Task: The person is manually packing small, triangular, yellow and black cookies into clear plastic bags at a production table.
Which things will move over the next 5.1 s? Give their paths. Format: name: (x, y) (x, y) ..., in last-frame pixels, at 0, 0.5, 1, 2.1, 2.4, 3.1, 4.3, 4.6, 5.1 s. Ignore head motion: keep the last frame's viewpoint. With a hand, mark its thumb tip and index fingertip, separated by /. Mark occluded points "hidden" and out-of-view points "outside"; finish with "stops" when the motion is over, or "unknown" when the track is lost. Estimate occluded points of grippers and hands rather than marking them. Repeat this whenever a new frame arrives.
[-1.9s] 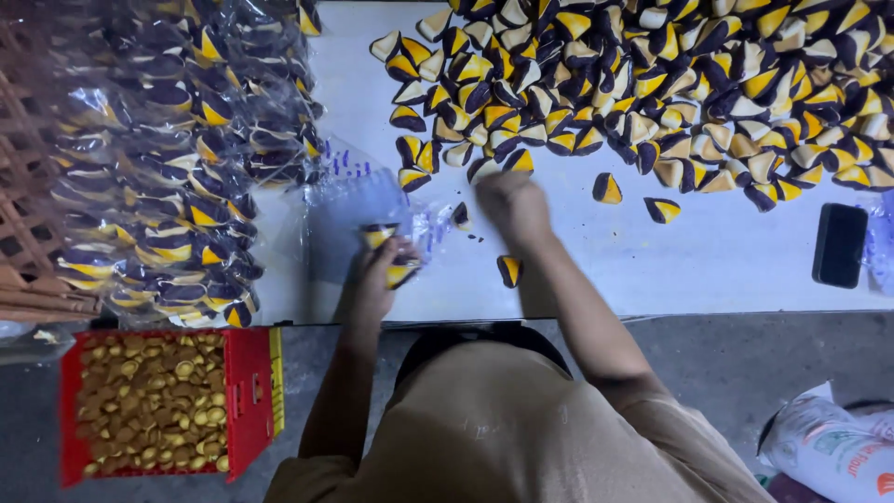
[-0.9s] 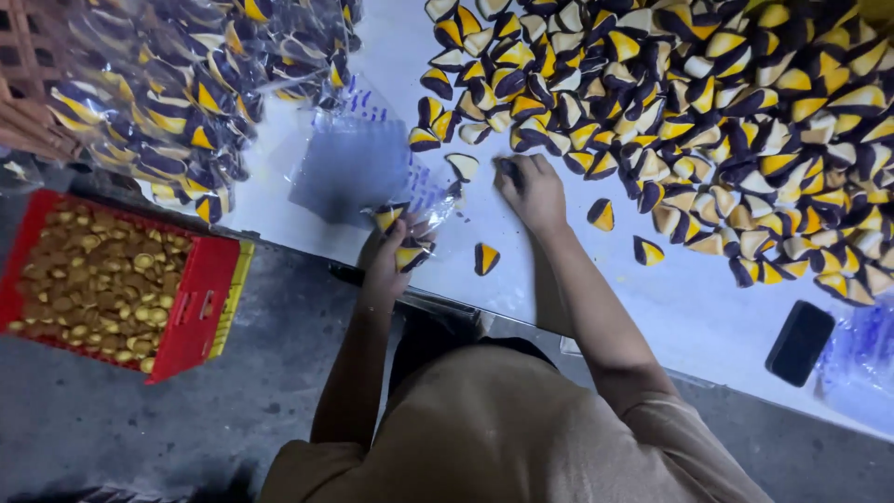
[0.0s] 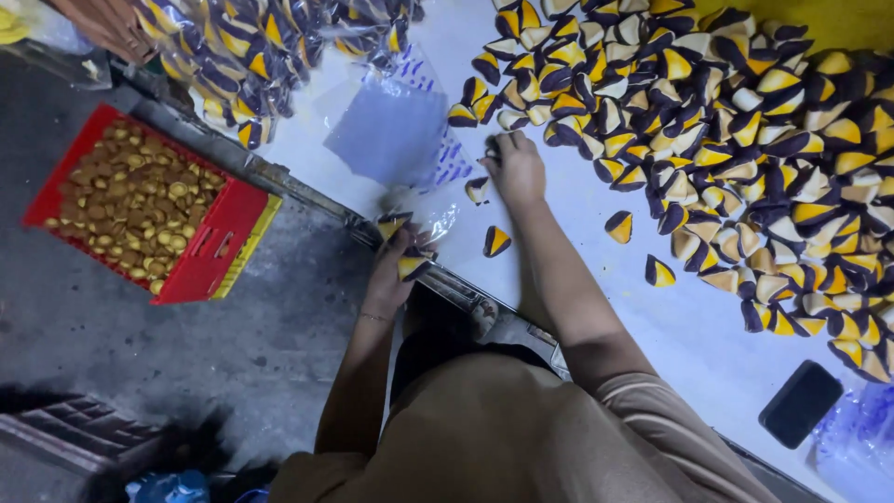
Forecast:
clear plastic cookie bag: (412, 240) (507, 228) (479, 198) outside hidden hidden hidden hidden hidden
clear plastic cookie bag: hidden hidden hidden hidden hidden (430, 178) (401, 174) (408, 192) (413, 216)
yellow and black triangular cookies: (391, 226) (500, 209) (450, 166) hidden hidden hidden hidden hidden hidden
left hand: (404, 228)/(415, 227) (527, 212)/(513, 200) (483, 175)/(494, 171) (411, 184)/(415, 177) (399, 159)/(407, 168) (439, 159)/(440, 153) (400, 160)/(407, 160) (399, 156)/(394, 182) (380, 194)/(398, 199)
right hand: (486, 162)/(498, 140) (532, 191)/(534, 205) (538, 205)/(568, 182) outside (576, 100)/(595, 67) (471, 200)/(467, 189) (405, 169)/(402, 177) (428, 190)/(427, 203) (517, 163)/(518, 141)

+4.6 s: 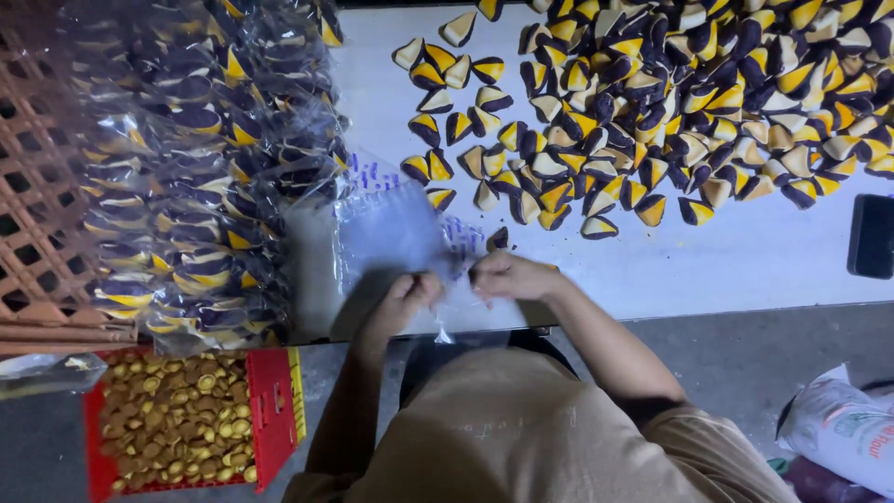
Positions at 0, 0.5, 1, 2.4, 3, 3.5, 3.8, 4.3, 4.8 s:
clear plastic cookie bag: (450, 296) (464, 309) (446, 308) (471, 295) (432, 307) (424, 271) (459, 280) (438, 282) (479, 299)
yellow and black triangular cookies: hidden (506, 184) (466, 171) (469, 309) (435, 320) (420, 283) (457, 303) (443, 303) (485, 319)
yellow and black triangular cookies: hidden hidden hidden hidden (524, 182) (504, 213) (466, 267) (425, 267) (465, 285)
left hand: (419, 270)/(429, 293) (423, 310)/(441, 303) (408, 309)/(426, 292) (477, 272)/(466, 269) (427, 285)/(420, 287) (421, 248)/(417, 247) (475, 262)/(466, 251) (440, 266)/(430, 260) (477, 284)/(473, 280)
right hand: (467, 284)/(474, 295) (508, 191)/(498, 173) (464, 158)/(461, 142) (506, 296)/(506, 292) (525, 192)/(524, 174) (513, 227)/(517, 203) (479, 275)/(475, 261) (545, 234)/(538, 222) (611, 217)/(615, 207)

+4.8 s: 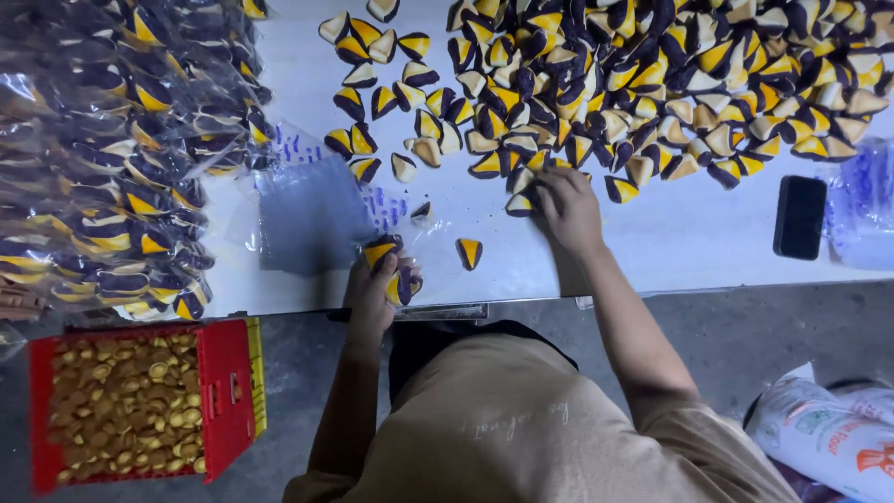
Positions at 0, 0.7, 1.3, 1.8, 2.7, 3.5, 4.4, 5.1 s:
clear plastic cookie bag: (394, 265) (407, 258) (411, 233) (345, 200) (445, 209) (440, 272) (373, 234) (247, 115)
yellow and black triangular cookies: (400, 286) (411, 278) (414, 259) (365, 228) hidden (441, 297) (398, 262) hidden
yellow and black triangular cookies: (380, 251) (391, 242) (398, 216) (346, 188) (443, 187) (435, 254) (373, 217) hidden
left hand: (391, 250)/(390, 247) (399, 241)/(399, 238) (416, 219)/(402, 207) (362, 180)/(363, 180) (460, 189)/(456, 184) (444, 251)/(446, 250) (387, 216)/(379, 208) (311, 208)/(291, 197)
right hand: (535, 188)/(538, 178) (513, 189)/(522, 169) (448, 231)/(438, 206) (379, 191)/(365, 159) (460, 232)/(445, 224) (471, 295)/(457, 293) (387, 239)/(393, 220) (280, 72)/(287, 78)

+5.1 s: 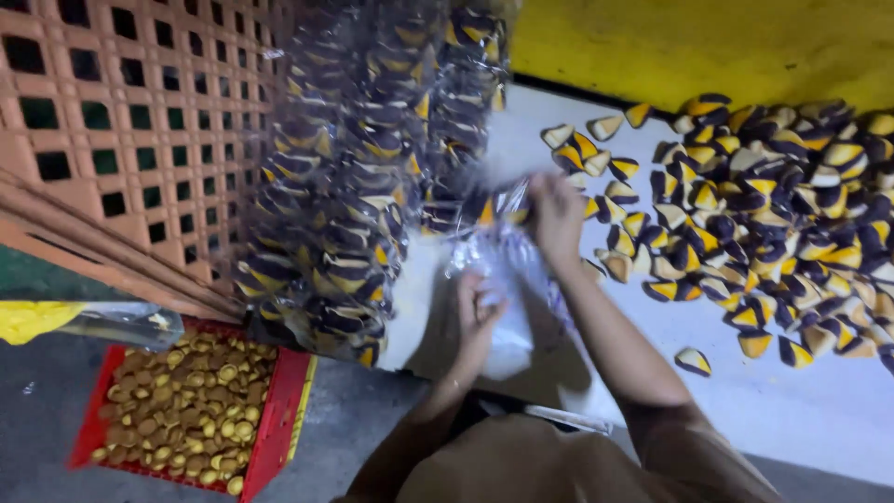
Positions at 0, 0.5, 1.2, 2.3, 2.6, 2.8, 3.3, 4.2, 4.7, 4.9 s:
clear plastic cookie bag: (492, 210) (476, 36) hidden hidden hidden hidden hidden hidden hidden hidden
clear plastic cookie bag: hidden hidden (575, 355) (571, 363) (560, 340) (590, 324) (586, 339) (558, 365) (581, 364) (539, 330)
yellow and black triangular cookies: hidden hidden hidden (651, 267) (618, 309) (592, 340) (566, 349) (555, 382) (576, 388) (534, 353)
yellow and black triangular cookies: hidden hidden hidden hidden hidden hidden hidden (619, 266) (586, 352) (519, 309)
left hand: (507, 299)/(486, 282) (506, 326)/(498, 327) (562, 333)/(547, 348) (560, 345)/(568, 335) (640, 368)/(657, 351) (620, 328)/(607, 304) (591, 323)/(584, 318) (554, 346)/(543, 349) (593, 341)/(576, 340) (555, 318)/(533, 318)
right hand: (533, 181)/(531, 185) (495, 45)/(540, 9) (627, 341)/(632, 371) (647, 278)/(657, 268) (600, 345)/(602, 337) (596, 361)/(601, 344) (625, 365)/(626, 348) (622, 279)/(616, 251) (597, 361)/(598, 342) (579, 328)/(575, 312)

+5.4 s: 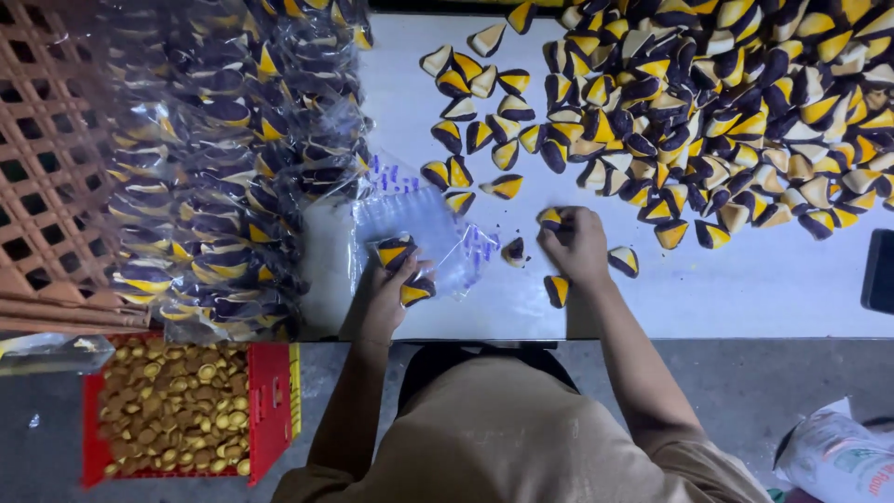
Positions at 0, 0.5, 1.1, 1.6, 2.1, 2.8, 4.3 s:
clear plastic cookie bag: (415, 268) (432, 292) (446, 325) (440, 288) (465, 258) (502, 253) outside
yellow and black triangular cookies: (415, 292) (434, 313) (450, 340) (446, 308) (468, 282) (510, 280) hidden
yellow and black triangular cookies: (393, 251) (407, 276) (419, 309) (418, 273) (447, 237) (484, 230) hidden
yellow and black triangular cookies: (553, 218) hidden hidden (522, 212) (533, 238) hidden hidden
left hand: (415, 252)/(405, 250) (426, 280)/(427, 275) (441, 308)/(433, 300) (435, 272)/(440, 267) (477, 240)/(464, 229) (525, 229)/(516, 225) (407, 256)/(415, 256)
right hand: (543, 229)/(558, 211) (504, 191)/(505, 179) (520, 196)/(524, 187) (522, 228)/(532, 208) (550, 242)/(531, 230) (525, 255)/(523, 224) (373, 189)/(380, 154)

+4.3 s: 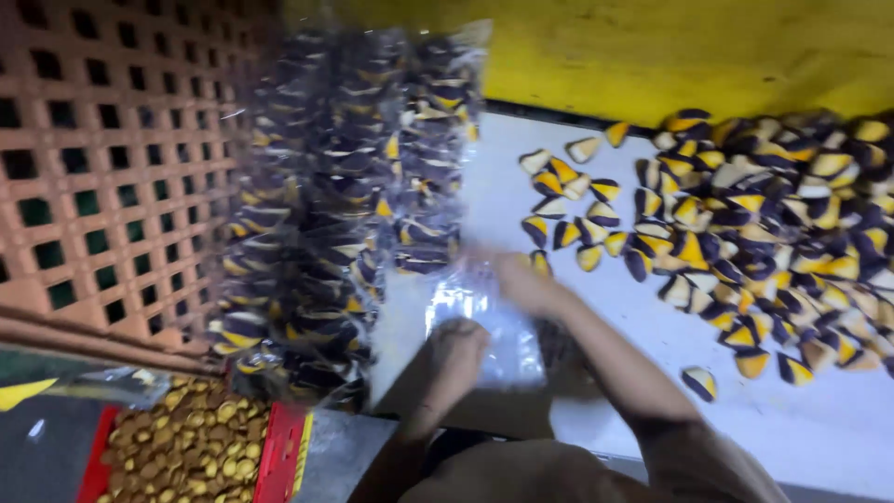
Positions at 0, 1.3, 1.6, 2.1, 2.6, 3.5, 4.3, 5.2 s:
clear plastic cookie bag: hidden (506, 399) (492, 364) (517, 334) (586, 404) (488, 376) (542, 366) (513, 410)
yellow and black triangular cookies: hidden (576, 193) (567, 192) (578, 294) (592, 424) (477, 399) (529, 381) (516, 432)
cream and black triangular cookies: hidden hidden hidden hidden hidden (613, 233) (565, 357) (490, 391)
left hand: (483, 348)/(491, 349) (481, 395)/(505, 380) (470, 361)/(487, 344) (580, 344)/(607, 321) (590, 363)/(591, 375) (481, 358)/(470, 359) (553, 341)/(531, 336) (508, 395)/(503, 383)
right hand: (469, 281)/(479, 249) (571, 213)/(570, 188) (568, 209)/(564, 189) (551, 340)/(547, 315) (609, 451)/(607, 432) (595, 248)/(606, 233) (580, 367)/(578, 352) (620, 279)/(637, 256)

